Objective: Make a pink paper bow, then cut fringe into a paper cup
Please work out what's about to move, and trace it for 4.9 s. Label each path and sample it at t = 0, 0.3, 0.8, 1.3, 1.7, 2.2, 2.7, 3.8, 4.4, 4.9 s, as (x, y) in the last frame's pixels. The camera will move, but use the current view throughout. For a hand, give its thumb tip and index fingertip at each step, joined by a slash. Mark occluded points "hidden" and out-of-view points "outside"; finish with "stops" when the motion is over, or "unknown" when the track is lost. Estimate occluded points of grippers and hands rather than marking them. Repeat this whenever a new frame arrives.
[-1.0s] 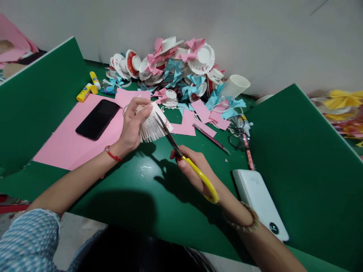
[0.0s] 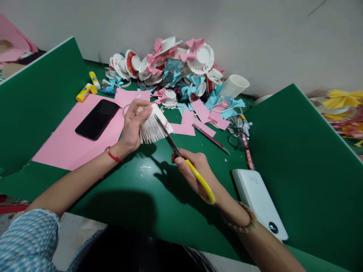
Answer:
white printed paper cup with fringe: (154, 124) (154, 124) (154, 124) (146, 113) (151, 119) (152, 120) (152, 120) (153, 122) stops
left hand: (152, 107)/(148, 108) (152, 107)/(147, 109) (152, 108)/(147, 109) (144, 93)/(139, 97) (152, 99)/(146, 101) (154, 101)/(148, 103) (154, 102)/(148, 103) (154, 103)/(148, 105) stops
right hand: (172, 157)/(177, 168) (172, 156)/(178, 169) (171, 156)/(181, 169) (175, 174)/(167, 160) (176, 172)/(168, 159) (177, 171)/(169, 159) (178, 170)/(170, 159) (178, 162)/(173, 164) (173, 159)/(175, 167) (171, 158)/(177, 168)

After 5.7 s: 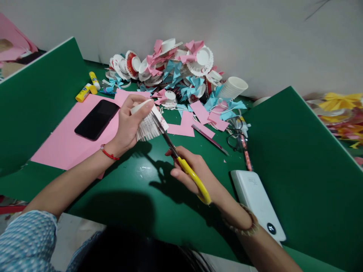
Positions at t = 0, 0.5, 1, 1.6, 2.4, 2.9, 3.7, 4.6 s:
left hand: (154, 102)/(144, 103) (152, 102)/(144, 101) (155, 103)/(146, 103) (157, 105)/(148, 105) (157, 104)/(149, 106) stops
right hand: (168, 168)/(169, 161) (175, 176)/(167, 160) (175, 177)/(167, 158) (178, 171)/(170, 163) (178, 168)/(173, 167) (177, 167)/(174, 170) (173, 164)/(176, 172) (170, 163)/(177, 172)

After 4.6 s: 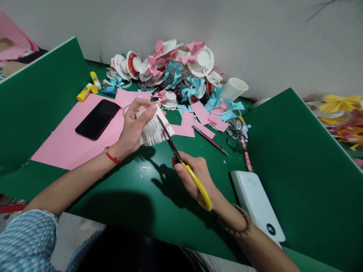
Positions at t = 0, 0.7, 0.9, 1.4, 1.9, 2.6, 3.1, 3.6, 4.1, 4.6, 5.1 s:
white printed paper cup with fringe: (155, 125) (154, 125) (155, 125) (155, 126) (147, 116) (152, 123) stops
left hand: (159, 106)/(151, 108) (157, 105)/(150, 108) (158, 106)/(151, 108) (158, 105)/(150, 108) (149, 95)/(140, 97) (157, 104)/(149, 104) stops
right hand: (170, 163)/(177, 172) (170, 161)/(178, 173) (170, 161)/(178, 173) (169, 160)/(177, 171) (177, 178)/(168, 161) (177, 177)/(170, 162) (176, 175)/(171, 163) (177, 173)/(170, 162) (178, 169)/(171, 163) (180, 168)/(173, 165) (178, 167)/(174, 166)

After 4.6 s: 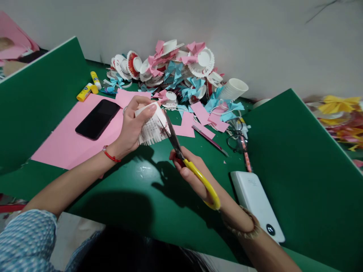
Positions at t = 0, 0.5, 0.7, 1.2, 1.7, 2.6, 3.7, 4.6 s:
white printed paper cup with fringe: (153, 124) (153, 124) (154, 124) (154, 124) (155, 125) (155, 126) (150, 117) (155, 124)
left hand: (158, 105)/(148, 107) (158, 105)/(149, 106) (158, 105)/(150, 106) (159, 105)/(151, 106) (159, 105)/(151, 106) (160, 106)/(152, 108) (150, 97)/(146, 100) (159, 106)/(151, 106)
right hand: (180, 168)/(173, 165) (178, 167)/(174, 166) (179, 166)/(175, 167) (178, 164)/(177, 169) (174, 162)/(179, 170) (171, 159)/(182, 172) (172, 176)/(166, 161) (176, 171)/(168, 163)

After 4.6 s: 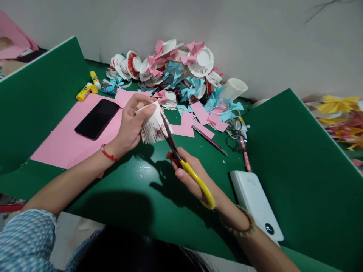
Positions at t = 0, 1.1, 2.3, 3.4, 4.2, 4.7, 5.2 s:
white printed paper cup with fringe: (154, 123) (155, 123) (156, 124) (156, 124) (148, 129) (143, 128) (136, 120)
yellow-handled scissors: (182, 162) (182, 163) (182, 163) (175, 160) (167, 159) (178, 162) (180, 166)
left hand: (158, 106)/(150, 106) (158, 105)/(150, 106) (159, 107)/(150, 108) (144, 113)/(155, 116) (143, 112)/(149, 120) (135, 108)/(141, 117) (126, 100)/(129, 104)
right hand: (175, 171)/(168, 163) (174, 169)/(172, 168) (167, 161)/(177, 172) (163, 157)/(174, 168) (155, 169)/(160, 163) (170, 171)/(171, 168) (174, 175)/(169, 171)

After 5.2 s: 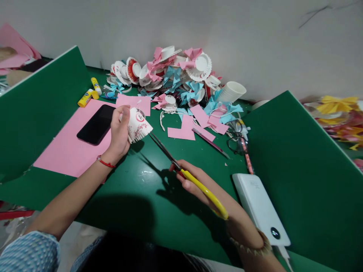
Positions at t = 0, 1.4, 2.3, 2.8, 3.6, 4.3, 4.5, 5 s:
white printed paper cup with fringe: (138, 125) (148, 132) (149, 134) (150, 135) stops
left hand: (128, 107)/(130, 110) (148, 124)/(144, 115) (146, 122)/(146, 117) (146, 123)/(144, 119) (147, 124)/(145, 121) stops
right hand: (176, 181)/(172, 176) (182, 187)/(166, 172) (179, 186)/(167, 172) (179, 185)/(167, 173) (176, 184)/(169, 176) (173, 180)/(169, 181) stops

